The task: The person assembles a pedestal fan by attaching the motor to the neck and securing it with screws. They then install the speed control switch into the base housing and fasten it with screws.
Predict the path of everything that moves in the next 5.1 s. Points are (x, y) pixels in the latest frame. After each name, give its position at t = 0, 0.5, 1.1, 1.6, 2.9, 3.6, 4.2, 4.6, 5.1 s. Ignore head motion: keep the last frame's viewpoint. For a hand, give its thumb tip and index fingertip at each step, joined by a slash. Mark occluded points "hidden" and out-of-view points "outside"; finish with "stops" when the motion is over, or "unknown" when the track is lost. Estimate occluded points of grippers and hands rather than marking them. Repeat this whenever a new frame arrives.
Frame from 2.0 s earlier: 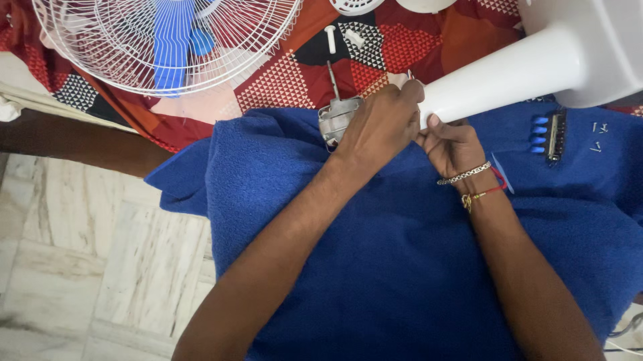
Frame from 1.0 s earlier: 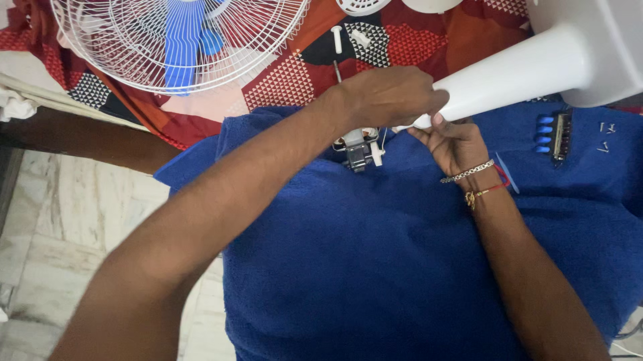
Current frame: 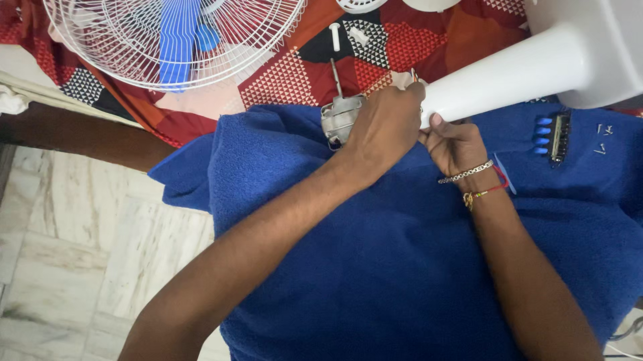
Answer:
white fan stand with neck and base housing: (551, 62) (553, 61) (560, 66) (576, 53) (622, 30) (542, 17) stops
grey metal fan motor: (343, 120) (343, 120) (343, 120) (338, 132) (423, 189) (398, 187) stops
left hand: (413, 108)/(414, 99) (417, 110)/(435, 86) (417, 125)/(418, 103) (414, 125)/(415, 96) (450, 126)/(456, 84) (418, 130)/(422, 120) (418, 85)/(425, 108) (421, 81)/(422, 108) (424, 84)/(426, 96)
right hand: (434, 114)/(429, 92) (438, 122)/(434, 91) (437, 113)/(431, 93) (451, 133)/(437, 102) (475, 96)/(501, 108) (425, 101)/(453, 117) (526, 93)/(530, 107) (510, 184)/(518, 182) (521, 172)/(520, 172)

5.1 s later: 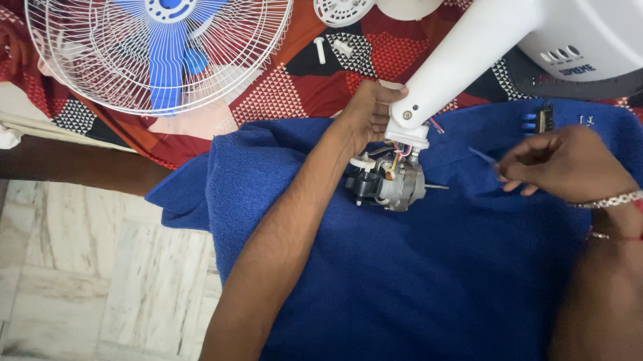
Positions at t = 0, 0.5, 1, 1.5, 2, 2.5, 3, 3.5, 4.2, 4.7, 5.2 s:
white fan stand with neck and base housing: (505, 20) (511, 17) (514, 24) (513, 26) (513, 25) (508, 20) (512, 14) (514, 13) (521, 8) (535, 29) (534, 29)
small blue screwdriver: (488, 160) (438, 110) (427, 121) (429, 116) (425, 114) (419, 113) (423, 116) (426, 119) (435, 113) hidden hidden
left hand: (403, 89)/(407, 99) (408, 89)/(410, 95) (413, 92)/(408, 100) (413, 90)/(409, 101) (413, 90)/(409, 103) (406, 91)/(408, 105) (410, 90)/(411, 104) (414, 91)/(418, 105) (418, 91)/(421, 103) (422, 92)/(420, 105) (444, 107)/(412, 111)
right hand: (504, 162)/(504, 162) (450, 122)/(445, 112) (435, 121)/(435, 116) (445, 113)/(446, 110) (432, 111)/(435, 101) (426, 116)/(418, 90) (431, 123)/(414, 107) (448, 120)/(427, 111) (443, 120)/(441, 100) (436, 128)/(425, 108) (430, 134)/(417, 116)

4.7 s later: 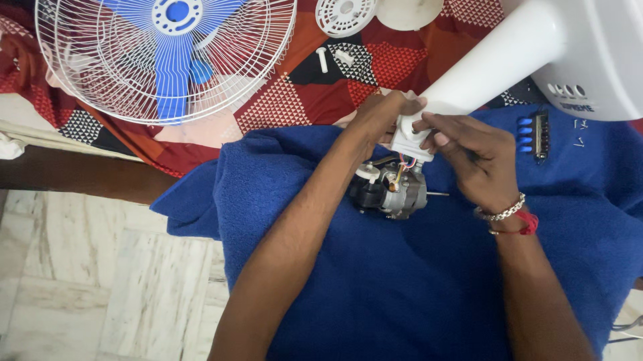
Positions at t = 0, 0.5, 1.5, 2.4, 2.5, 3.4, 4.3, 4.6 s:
white fan stand with neck and base housing: (527, 40) (527, 40) (490, 16) (466, 22) (463, 24) (464, 26) stops
left hand: (421, 100)/(419, 112) (443, 114)/(411, 118) (435, 90)/(428, 125) (428, 90)/(416, 122) (428, 92)/(413, 128) (427, 93)/(411, 127) (432, 94)/(414, 121) (429, 95)/(411, 119)
right hand: (436, 134)/(426, 115) (431, 141)/(418, 124) (442, 136)/(450, 120) (426, 136)/(434, 125) (428, 137)/(428, 122) (419, 132)/(431, 133) (431, 132)/(430, 118) (422, 143)/(417, 131)

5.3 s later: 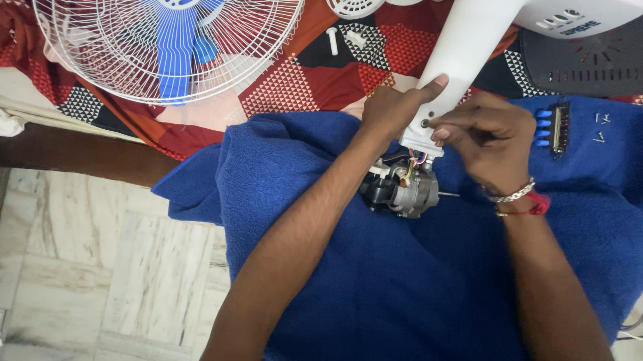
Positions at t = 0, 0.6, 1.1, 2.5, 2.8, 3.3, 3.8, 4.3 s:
right hand: (434, 129)/(436, 123) (457, 109)/(469, 124) (441, 127)/(452, 132) (445, 121)/(446, 113) (450, 119)/(445, 110) (448, 115)/(458, 115) (454, 115)/(466, 128) (443, 126)/(452, 123)

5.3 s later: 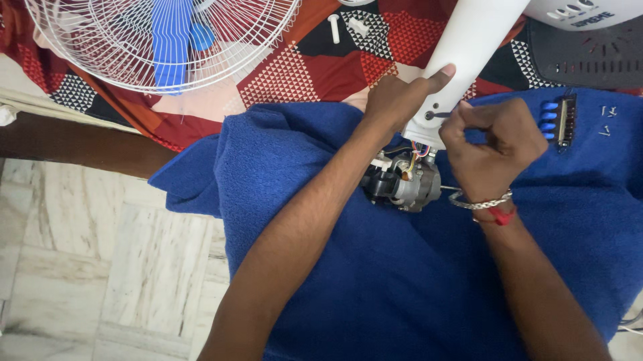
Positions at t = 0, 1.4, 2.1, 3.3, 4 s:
small blue screwdriver: (444, 114) (416, 148) hidden (440, 115) (444, 114)
right hand: (456, 109)/(469, 117) (464, 126)/(453, 117) (441, 139)/(436, 127) (455, 121)/(450, 114) (453, 111)/(452, 98)

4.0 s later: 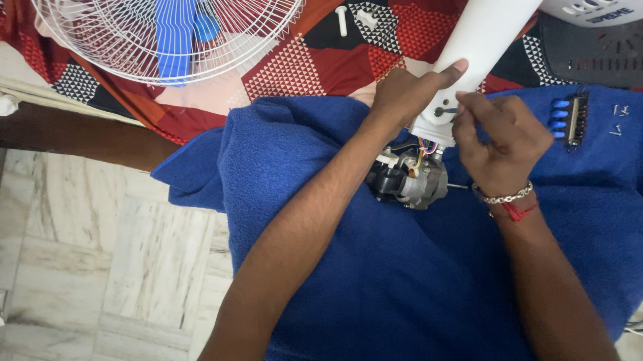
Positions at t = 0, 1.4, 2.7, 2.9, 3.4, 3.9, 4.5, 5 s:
right hand: (462, 108)/(462, 95) (462, 107)/(480, 117) (460, 104)/(482, 113) (462, 100)/(482, 109) (465, 97)/(479, 109) (455, 126)/(466, 131) (459, 108)/(480, 111) (470, 102)/(488, 110)

